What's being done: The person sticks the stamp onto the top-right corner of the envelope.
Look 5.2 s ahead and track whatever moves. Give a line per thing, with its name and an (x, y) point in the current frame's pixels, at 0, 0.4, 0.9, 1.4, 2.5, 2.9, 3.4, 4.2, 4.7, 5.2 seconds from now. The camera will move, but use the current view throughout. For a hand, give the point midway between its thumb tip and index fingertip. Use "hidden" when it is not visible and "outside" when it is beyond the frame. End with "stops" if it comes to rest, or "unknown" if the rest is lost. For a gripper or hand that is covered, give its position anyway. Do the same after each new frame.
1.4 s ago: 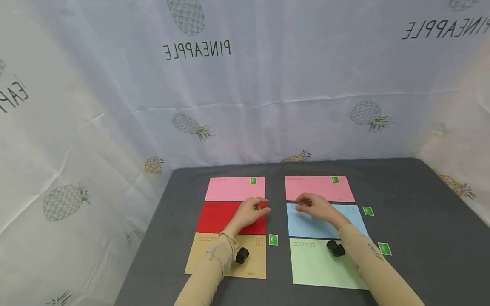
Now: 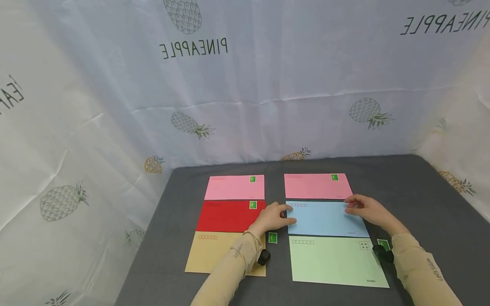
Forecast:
green postage stamp: (367, 208) (367, 207) (367, 207) (367, 207) (367, 207) (367, 206) (350, 206) (344, 207) stops
right hand: (348, 208) (361, 206) (370, 207) (371, 209) (372, 211) (370, 207) (354, 205) (348, 207) stops

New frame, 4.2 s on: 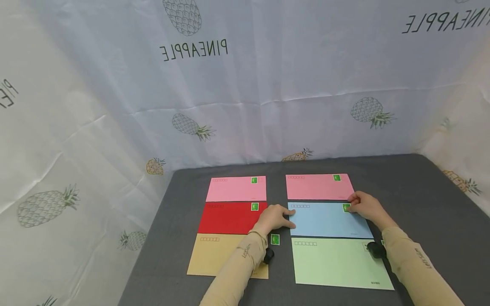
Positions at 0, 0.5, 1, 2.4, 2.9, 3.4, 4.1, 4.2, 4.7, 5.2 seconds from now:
left hand: (297, 221) (297, 221) (297, 221) (296, 219) (296, 218) (285, 217) (263, 220) (261, 221) (248, 228) (229, 234)
right hand: (351, 207) (350, 211) (350, 210) (353, 205) (351, 202) (335, 202) (307, 210) (304, 212) (285, 221) (270, 237)

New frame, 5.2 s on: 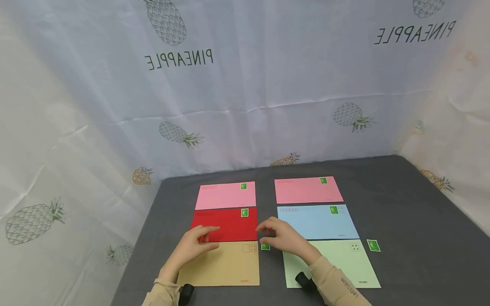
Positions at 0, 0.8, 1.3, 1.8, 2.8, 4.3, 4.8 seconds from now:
green postage stamp: (266, 246) (265, 244) (265, 244) (265, 245) (250, 247) (245, 248) (244, 247)
left hand: (218, 240) (199, 257) (193, 262) stops
right hand: (258, 241) (261, 247) (264, 245) (266, 246) (251, 247) (246, 252) (244, 253)

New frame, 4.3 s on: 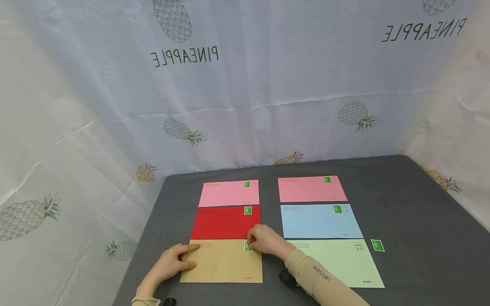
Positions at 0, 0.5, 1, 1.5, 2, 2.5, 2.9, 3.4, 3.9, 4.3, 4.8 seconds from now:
left hand: (196, 259) (196, 259) (196, 259) (197, 258) (197, 257) (197, 249) (205, 246) (222, 241) (245, 239) (273, 239) (297, 248)
right hand: (249, 249) (247, 251) (248, 248) (248, 249) (247, 249) (246, 249) (252, 247) (269, 244) (291, 244) (317, 242) (344, 243)

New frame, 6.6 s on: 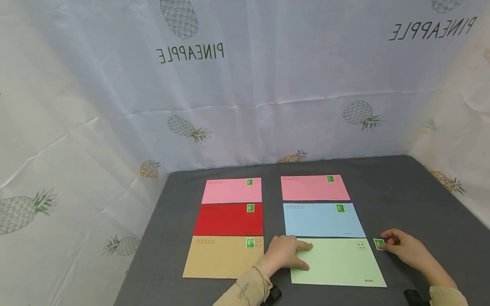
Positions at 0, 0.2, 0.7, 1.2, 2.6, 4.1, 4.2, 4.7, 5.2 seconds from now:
green postage stamp: (379, 244) (379, 244) (380, 244) (374, 242) (353, 244) stops
left hand: (313, 262) (314, 262) (313, 261) (313, 262) (313, 261) (313, 259) (313, 258) (309, 242) (277, 211)
right hand: (385, 244) (385, 244) (386, 246) (380, 242) (357, 242) (355, 242) (355, 241) (359, 227) (365, 210)

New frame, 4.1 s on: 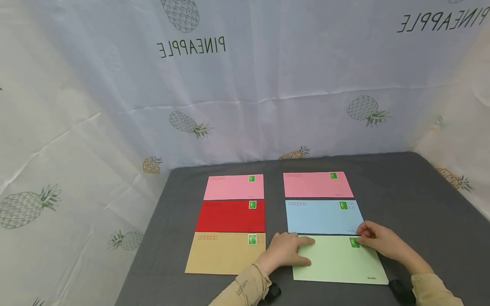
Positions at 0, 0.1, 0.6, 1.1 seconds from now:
left hand: (315, 257) (315, 256) (311, 240) (280, 209)
right hand: (359, 240) (359, 240) (363, 225) (369, 208)

